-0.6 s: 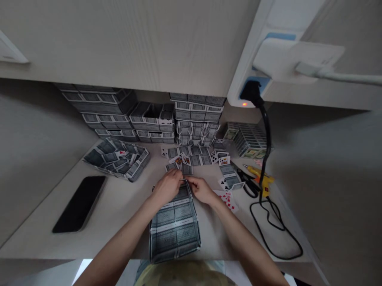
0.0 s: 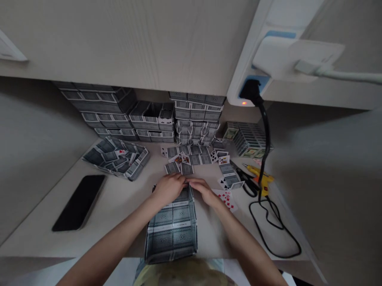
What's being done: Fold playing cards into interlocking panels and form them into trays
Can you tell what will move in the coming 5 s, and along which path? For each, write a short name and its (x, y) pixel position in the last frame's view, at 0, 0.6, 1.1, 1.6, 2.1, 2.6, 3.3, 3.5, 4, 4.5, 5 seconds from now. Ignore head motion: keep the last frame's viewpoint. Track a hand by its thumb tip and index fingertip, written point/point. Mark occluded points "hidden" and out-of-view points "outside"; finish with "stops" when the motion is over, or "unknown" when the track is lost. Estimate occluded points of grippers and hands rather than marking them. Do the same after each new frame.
empty playing-card tray: (172, 224) (172, 227) (173, 226) (174, 226) (177, 226) (183, 223) (188, 225) stops
left hand: (185, 185)/(184, 184) (179, 186)/(184, 184) (179, 185)/(185, 183) (184, 185)/(178, 176) (182, 182)/(186, 181) (183, 176)/(190, 173) (183, 178)/(189, 176) (183, 178)/(188, 179) (181, 180)/(185, 184) stops
right hand: (192, 186)/(183, 183) (186, 189)/(185, 194) (187, 184)/(182, 188) (190, 189)/(187, 188) (187, 181)/(183, 181) (192, 186)/(188, 180) (192, 186)/(186, 183) (193, 185)/(187, 185) (193, 187)/(190, 189) stops

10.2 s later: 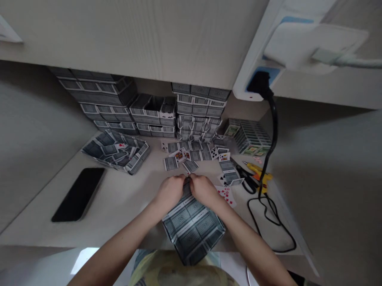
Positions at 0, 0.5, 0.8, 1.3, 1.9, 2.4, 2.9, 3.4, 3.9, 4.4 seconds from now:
empty playing-card tray: (193, 222) (195, 221) (194, 220) (194, 221) (197, 222) (190, 204) (185, 204) (178, 209) (172, 203) (180, 197)
left hand: (182, 183)/(183, 183) (179, 186)/(183, 183) (179, 187)/(188, 175) (182, 188)/(191, 176) (182, 184)/(186, 183) (182, 169)/(186, 170) (179, 162)/(181, 170) (173, 183)/(181, 174) (178, 174)/(178, 178) (182, 171)/(182, 172)
right hand: (192, 182)/(190, 181) (194, 185)/(187, 176) (201, 187)/(190, 169) (202, 189)/(189, 169) (201, 185)/(191, 170) (201, 173)/(197, 167) (196, 167)/(194, 173) (194, 173)/(190, 172) (192, 178)/(186, 169) (199, 174)/(193, 169)

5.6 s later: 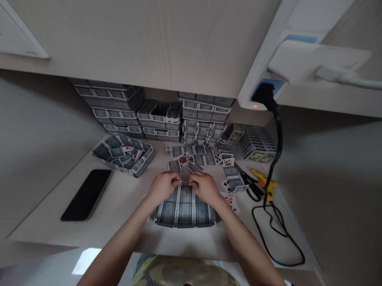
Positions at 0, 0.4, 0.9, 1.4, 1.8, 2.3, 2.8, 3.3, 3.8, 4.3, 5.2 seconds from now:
empty playing-card tray: (186, 206) (187, 206) (187, 206) (183, 200) (184, 192) (178, 201) (179, 197) (181, 200) (181, 189) (178, 192) (183, 197)
left hand: (180, 182)/(181, 182) (183, 183)/(182, 184) (187, 183)/(183, 185) (159, 183)/(164, 176) (159, 178)/(161, 170) (160, 183)/(156, 172) (167, 176)/(166, 166) (162, 173)/(164, 163) (141, 178)/(148, 170) (164, 175)/(166, 169) (164, 174)/(169, 174)
right hand: (192, 183)/(188, 185) (191, 182)/(190, 186) (192, 183)/(190, 186) (203, 181)/(200, 172) (210, 184)/(206, 175) (194, 179)/(194, 168) (189, 186)/(194, 167) (195, 181)/(199, 166) (207, 179)/(211, 181) (196, 181)/(198, 169) (215, 170)/(210, 164)

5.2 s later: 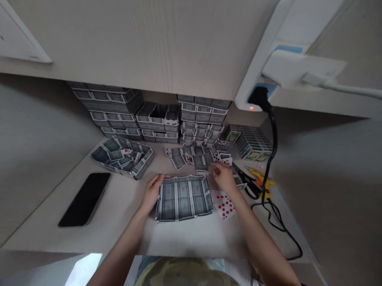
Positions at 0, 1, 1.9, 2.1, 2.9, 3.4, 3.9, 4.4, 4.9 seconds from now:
empty playing-card tray: (184, 198) (184, 198) (186, 203) (186, 203) (188, 204) (185, 204) (186, 202) (187, 207) (187, 207)
card tray holding folded cards: (122, 156) (122, 156) (122, 156) (122, 156) (122, 156) (154, 165) (151, 162) stops
long strip of interlocked cards: (203, 158) (206, 149) (209, 154) (205, 150) (200, 160) stops
folded red-suit playing card: (127, 152) (127, 152) (127, 152) (127, 152) (127, 152) (127, 152) (159, 166) (197, 181) (186, 172)
left hand: (164, 175)/(170, 176) (165, 177)/(170, 178) (169, 183)/(171, 183) (169, 183)/(170, 183) (128, 177)/(136, 171) (173, 178)/(180, 179) (154, 167)/(154, 166) (190, 179)/(198, 178) (181, 177)/(184, 173)
right hand: (214, 170)/(209, 165) (214, 157)/(214, 156) (208, 169)/(213, 157) (207, 164)/(211, 151) (212, 181)/(210, 176) (207, 192)/(204, 180) (209, 190)/(205, 180) (192, 187)/(190, 172) (192, 170)/(189, 170)

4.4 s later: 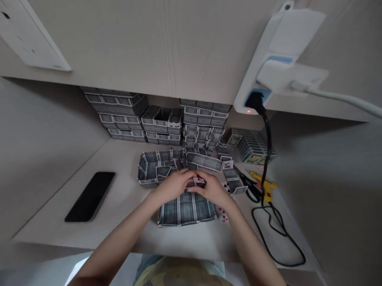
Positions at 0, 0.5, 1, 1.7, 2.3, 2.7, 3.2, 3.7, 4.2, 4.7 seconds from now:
folded red-suit playing card: (198, 181) (188, 173) (186, 176) (188, 177) stops
left hand: (191, 180)/(199, 179) (183, 177)/(185, 174) (184, 183)/(185, 181) (185, 183)/(185, 182) (185, 183)/(185, 182) (186, 179)/(183, 182) (185, 177)/(183, 181) (185, 177)/(183, 181) (185, 177)/(184, 181) (187, 180)/(183, 183)
right hand: (193, 187)/(192, 172) (194, 171)/(190, 171) (192, 176)/(191, 173) (194, 177)/(193, 174) (193, 178)/(192, 175) (195, 175)/(191, 177) (196, 177)/(193, 178) (196, 178)/(193, 178) (197, 178)/(195, 179) (196, 178)/(196, 180)

